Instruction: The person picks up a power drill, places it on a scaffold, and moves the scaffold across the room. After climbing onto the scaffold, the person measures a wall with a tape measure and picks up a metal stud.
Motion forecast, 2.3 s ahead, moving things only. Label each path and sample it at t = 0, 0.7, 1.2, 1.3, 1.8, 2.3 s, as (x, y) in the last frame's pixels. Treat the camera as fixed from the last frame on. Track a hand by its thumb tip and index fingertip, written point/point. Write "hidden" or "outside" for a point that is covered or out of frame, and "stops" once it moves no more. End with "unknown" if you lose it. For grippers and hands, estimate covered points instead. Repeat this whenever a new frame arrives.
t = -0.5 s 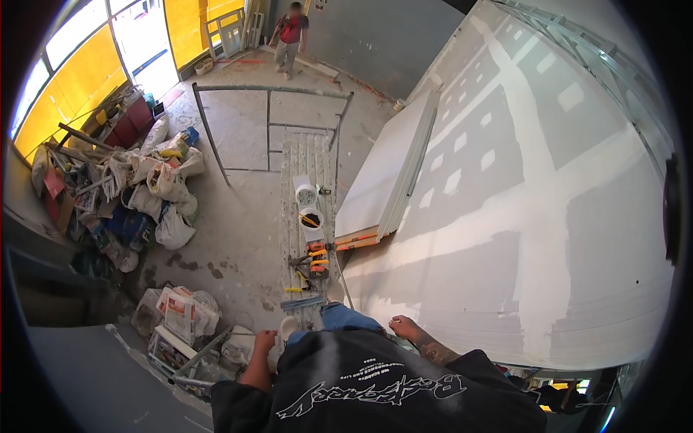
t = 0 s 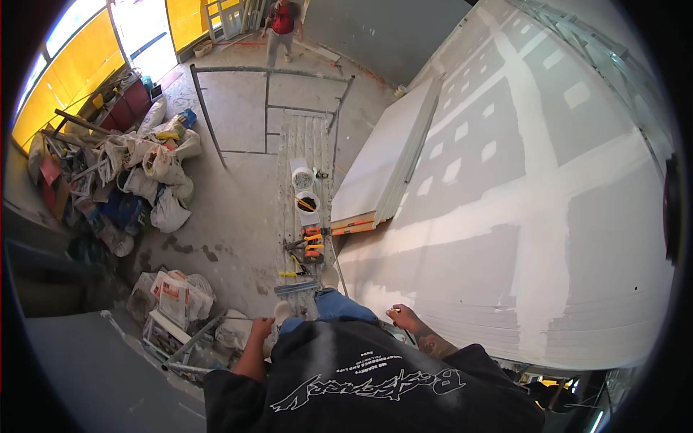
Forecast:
yellow and black tape measure: (391, 313) (390, 304) (356, 274) (345, 274) (308, 268) (315, 267)
left hand: (274, 319)/(271, 324) (316, 323)/(299, 332) (315, 334)/(293, 321) (313, 332)/(292, 318) (313, 322)/(296, 313) (315, 320)/(300, 311)
right hand: (387, 312)/(393, 309) (386, 296)/(386, 302) (350, 275)/(354, 274) (342, 276)/(346, 273) (306, 271)/(309, 265) (317, 274)/(318, 271)

